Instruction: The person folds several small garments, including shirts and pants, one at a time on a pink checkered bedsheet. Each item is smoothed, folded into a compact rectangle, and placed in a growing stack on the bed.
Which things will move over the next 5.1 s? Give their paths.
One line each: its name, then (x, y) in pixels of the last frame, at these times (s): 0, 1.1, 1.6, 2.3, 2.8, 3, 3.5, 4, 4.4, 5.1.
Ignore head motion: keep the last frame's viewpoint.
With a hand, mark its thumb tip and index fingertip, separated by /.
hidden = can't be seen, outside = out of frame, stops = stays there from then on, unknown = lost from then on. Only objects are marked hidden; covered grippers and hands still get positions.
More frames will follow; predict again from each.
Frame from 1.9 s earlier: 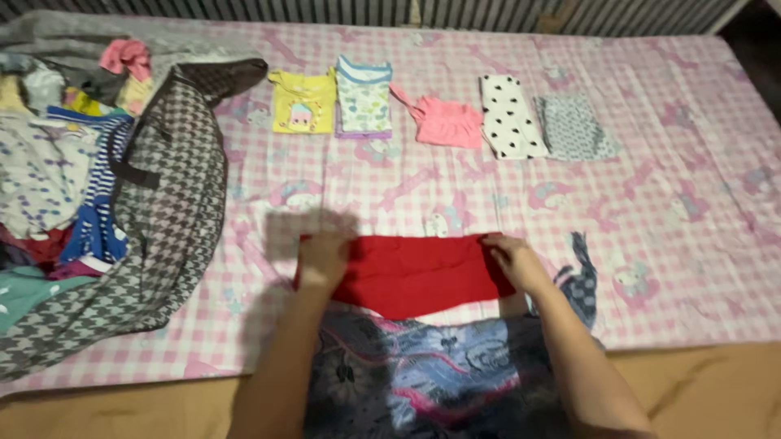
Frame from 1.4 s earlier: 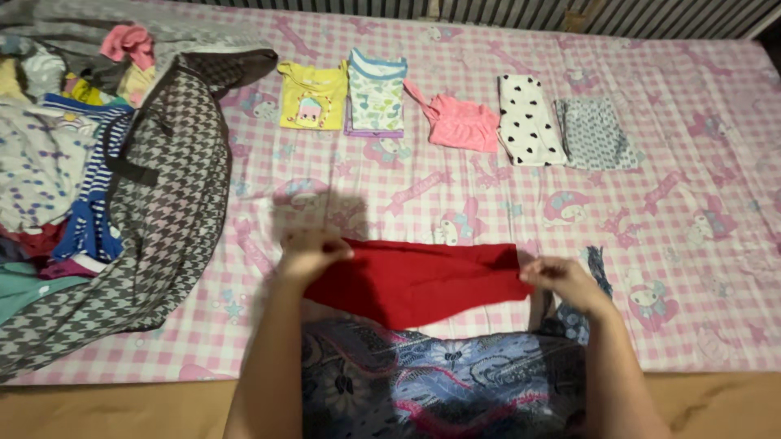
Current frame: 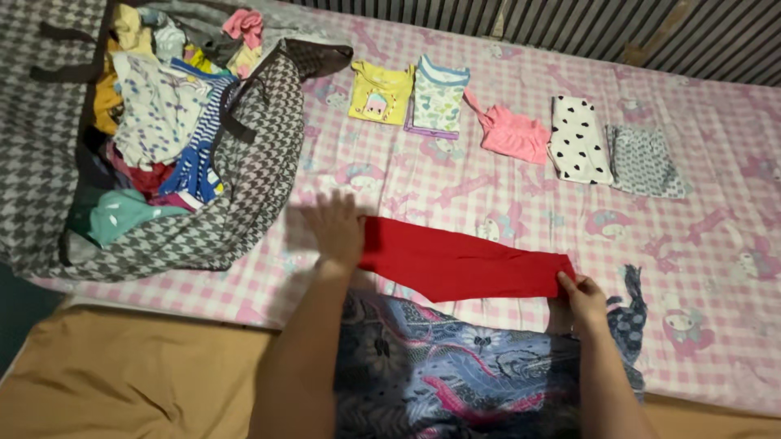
red pants: (449, 261) (447, 263) (448, 266) (450, 263) (444, 263) (445, 261) (447, 257) (414, 254) (403, 251) (395, 253)
left hand: (364, 220)/(351, 198) (459, 271)/(447, 241) (463, 285)/(439, 234) (464, 285)/(442, 235) (455, 273)/(452, 246) (446, 275)/(439, 241) (394, 233)/(388, 209) (395, 234)/(394, 235) (368, 229)/(358, 219) (364, 239)/(341, 215)
right hand: (559, 269)/(564, 273) (486, 271)/(496, 247) (549, 259)/(554, 262) (575, 250)/(580, 255) (527, 249)/(527, 242) (466, 266)/(481, 243) (538, 270)/(563, 272) (461, 247)/(466, 241) (438, 264)/(436, 246) (415, 262)/(442, 237)

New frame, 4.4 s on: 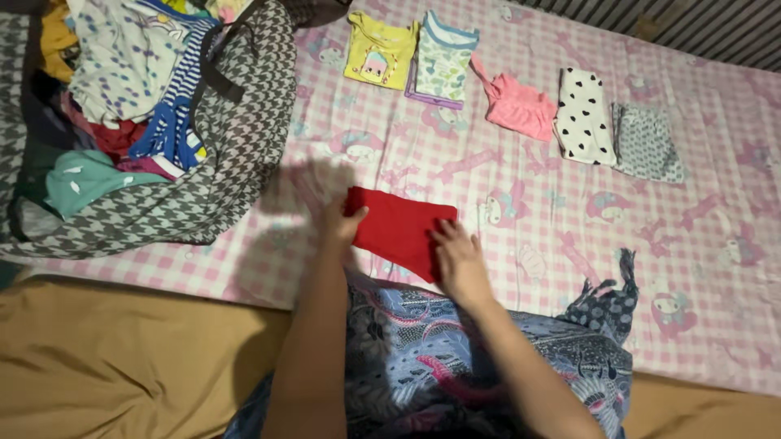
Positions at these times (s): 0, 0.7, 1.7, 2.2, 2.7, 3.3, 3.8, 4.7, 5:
red pants: (400, 232) (396, 231) (716, 108) (695, 88) (680, 81) (631, 81) (615, 97) stops
left hand: (363, 207)/(351, 196) (358, 218)/(333, 192) (517, 246)/(512, 214) (514, 246)/(509, 215) stops
right hand: (439, 247)/(437, 228) (414, 244)/(443, 218) (686, 153)/(667, 140) (689, 98)/(665, 101) (698, 98)/(681, 90) (618, 124)/(615, 112) (599, 141)/(589, 137) (607, 166)/(603, 172) (580, 154)/(600, 140)

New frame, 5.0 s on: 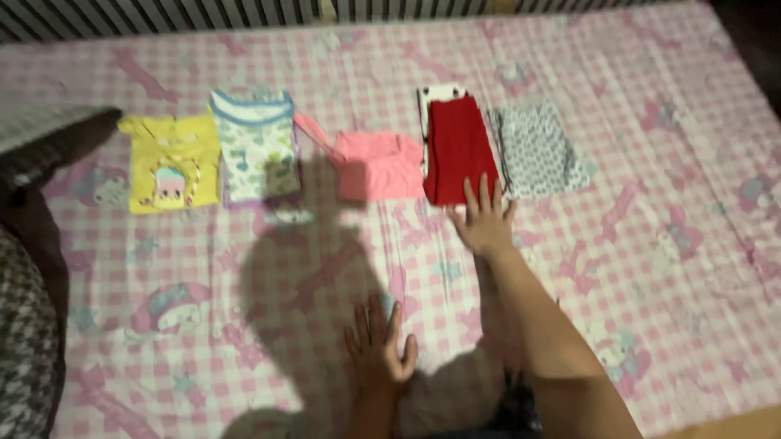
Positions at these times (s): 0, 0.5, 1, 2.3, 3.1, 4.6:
gray patterned shorts: (539, 150) (541, 149) (556, 137) (541, 139) (495, 79) (476, 141)
left hand: (414, 336)/(397, 303) (413, 337)/(396, 304) (414, 337)/(397, 303) (412, 336)/(395, 305) (410, 338)/(395, 305) (300, 369)/(301, 359)
right hand: (458, 199)/(475, 175) (549, 177)/(554, 183) (582, 118)/(578, 118) (549, 169)/(547, 173) (513, 106)/(522, 101) (316, 340)/(304, 310)

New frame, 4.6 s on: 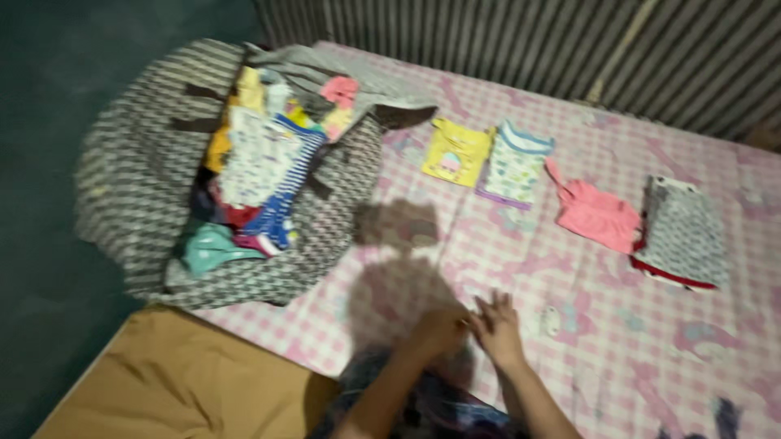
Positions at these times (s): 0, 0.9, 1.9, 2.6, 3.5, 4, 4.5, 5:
white shorts with blue and purple dots: (257, 156) (231, 127) (601, 436) outside (579, 418) (584, 395) (535, 353) (498, 335)
left hand: (471, 323)/(471, 318) (260, 143)/(256, 141) (535, 379)/(544, 349) outside (501, 364)/(528, 374) (556, 346)/(558, 309) (450, 313)/(464, 325) (457, 356)/(451, 371)
right hand: (478, 318)/(481, 291) (466, 328)/(465, 306) (615, 420)/(606, 387) outside outside (757, 438)/outside outside (516, 334)/(528, 340)

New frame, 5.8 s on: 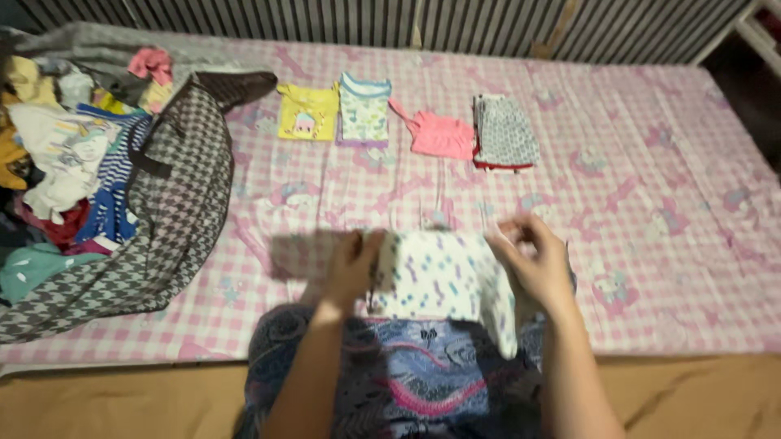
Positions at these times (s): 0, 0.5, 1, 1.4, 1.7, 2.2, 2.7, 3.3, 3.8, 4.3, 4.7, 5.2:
white shorts with blue and purple dots: (442, 278) (412, 283) (431, 247) (422, 289) (432, 254) (431, 252) (423, 254) (448, 241) (441, 240) (459, 235) (451, 252) (432, 222)
left hand: (379, 233)/(383, 243) (387, 275)/(385, 238) (427, 271)/(419, 229) (344, 257)/(362, 247) (343, 271)/(345, 258) (340, 234)/(349, 226) (348, 209)/(348, 205) (339, 225)/(342, 216) (400, 191)/(378, 168) (456, 242)/(452, 200) (442, 220)/(440, 212) (407, 229)/(421, 216)
right hand: (496, 241)/(504, 232) (428, 271)/(426, 259) (441, 280)/(444, 252) (528, 271)/(514, 259) (531, 259)/(520, 242) (528, 248)/(537, 239) (512, 245)/(508, 232) (523, 233)/(528, 222) (514, 194)/(525, 191) (476, 216)/(487, 186) (486, 228)/(487, 183) (464, 240)/(479, 226)

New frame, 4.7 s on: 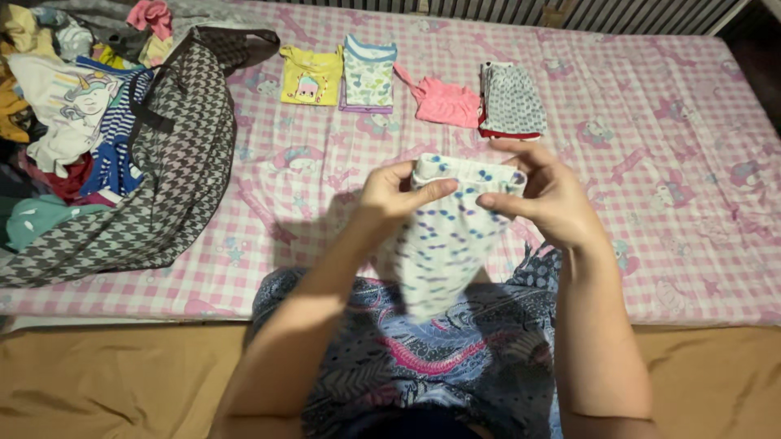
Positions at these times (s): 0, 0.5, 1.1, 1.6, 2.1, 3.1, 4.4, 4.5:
white shorts with blue and purple dots: (454, 229) (435, 200) (426, 243) (424, 245) (461, 230) (513, 112) stops
left hand: (447, 189)/(445, 183) (411, 201)/(426, 188) (412, 269)/(396, 248) (402, 254)/(372, 221) (435, 206)/(422, 186) (459, 215)/(447, 189) (101, 159)/(100, 157) (93, 160)/(96, 157)
right hand: (491, 198)/(493, 153) (468, 214)/(483, 200) (448, 252)/(448, 239) (444, 267)/(460, 240) (479, 220)/(472, 217) (490, 144)/(503, 114) (308, 260)/(296, 238) (308, 261)/(297, 238)

